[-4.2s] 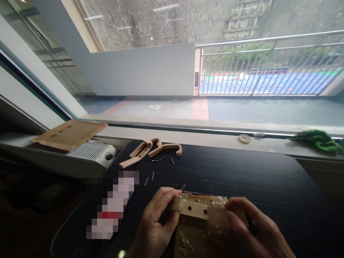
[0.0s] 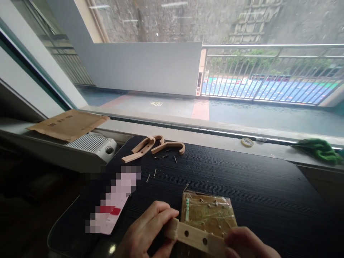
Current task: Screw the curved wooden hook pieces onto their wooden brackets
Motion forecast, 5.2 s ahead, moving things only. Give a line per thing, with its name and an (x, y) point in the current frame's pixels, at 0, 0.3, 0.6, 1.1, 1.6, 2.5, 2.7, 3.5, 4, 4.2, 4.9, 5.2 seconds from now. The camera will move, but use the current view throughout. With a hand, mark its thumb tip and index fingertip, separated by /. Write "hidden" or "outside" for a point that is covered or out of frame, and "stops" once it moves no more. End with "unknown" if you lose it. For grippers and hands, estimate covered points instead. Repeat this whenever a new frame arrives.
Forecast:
curved wooden hook: (198, 239) (207, 212) (204, 208) (205, 185) (207, 196) (206, 205) (205, 206) (205, 209) (205, 206) (206, 206) (206, 206) (209, 209)
small metal screw: (175, 159) (175, 159) (175, 159) (175, 159) (175, 159) (175, 159) (175, 159) (175, 159) (179, 163) (182, 166) (195, 179) hidden
small dark screwdriver: hidden (264, 233) (251, 223) (251, 200) (256, 210) (250, 221) (248, 218) (243, 214) (240, 210) stops
left hand: (167, 233)/(180, 216) (180, 206)/(189, 196) (176, 203)/(187, 196) (180, 183)/(188, 180) (181, 193)/(188, 193) (181, 202)/(188, 199) (182, 201)/(189, 199) (171, 202)/(178, 193) (177, 154)/(174, 151) unknown

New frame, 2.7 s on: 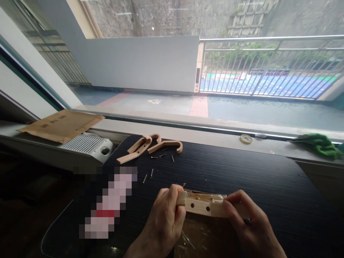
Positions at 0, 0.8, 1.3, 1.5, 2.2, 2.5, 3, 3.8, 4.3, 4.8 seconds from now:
small metal screw: (173, 158) (173, 158) (176, 163) (179, 166) (191, 181) hidden hidden (191, 211) (200, 210) (202, 195)
small dark screwdriver: (247, 220) (242, 215) (239, 211) (239, 211) (239, 212) (240, 213) stops
left hand: (179, 204)/(185, 200) (167, 206)/(174, 195) (174, 153)/(171, 150) unknown

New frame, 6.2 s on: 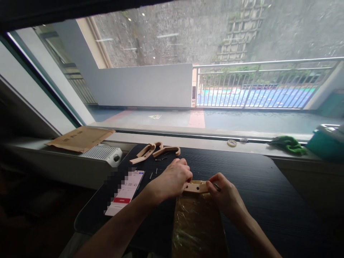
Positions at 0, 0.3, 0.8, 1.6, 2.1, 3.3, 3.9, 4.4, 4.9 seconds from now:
curved wooden hook: (195, 188) (196, 188) (195, 187) (193, 188) (191, 170) (190, 197) (190, 189) (189, 183) (190, 183)
small metal screw: hidden hidden hidden hidden (183, 168) (182, 199) (182, 192) (183, 187) (183, 185)
small dark screwdriver: (217, 187) (216, 187) (216, 186) (216, 185) (217, 165) (218, 202) (217, 194) (217, 189) (214, 186)
left hand: (190, 183)/(190, 188) (189, 184)/(188, 191) (190, 185)/(191, 189) (186, 185)/(184, 189) (183, 168)/(183, 170) (177, 194)/(182, 199) unknown
right hand: (209, 182)/(211, 186) (209, 182)/(211, 186) (209, 183)/(210, 185) (208, 182)/(209, 185) (206, 163)/(207, 168) (205, 192)/(206, 197) unknown

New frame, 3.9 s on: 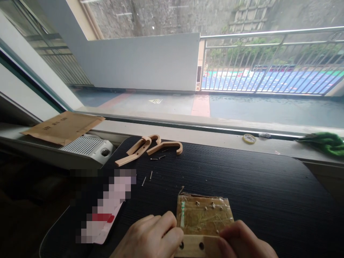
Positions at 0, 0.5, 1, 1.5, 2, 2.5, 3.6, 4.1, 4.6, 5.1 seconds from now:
curved wooden hook: (197, 225) (197, 213) (197, 212) (198, 212) (199, 214) (199, 217) stops
small metal screw: (185, 222) (185, 210) (186, 210) hidden hidden hidden hidden hidden hidden hidden
small dark screwdriver: (246, 243) (244, 231) (236, 219) (233, 210) (233, 210) (247, 206) (196, 218) (188, 218) (183, 224) (185, 221)

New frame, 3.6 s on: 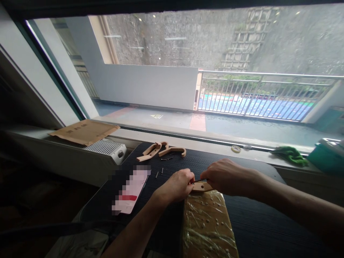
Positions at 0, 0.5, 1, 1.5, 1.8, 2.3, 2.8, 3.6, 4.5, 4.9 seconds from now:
small dark screwdriver: (200, 181) (196, 182) (193, 182) (194, 181) (195, 180) (194, 178) stops
right hand: (210, 181)/(212, 188) (209, 179)/(210, 186) (207, 177)/(208, 183) (204, 182)/(204, 187) (203, 178)/(199, 181) (199, 177)/(201, 179) (199, 174)/(203, 175) (198, 177)/(202, 177) (199, 173)/(201, 176) (198, 175)/(204, 177)

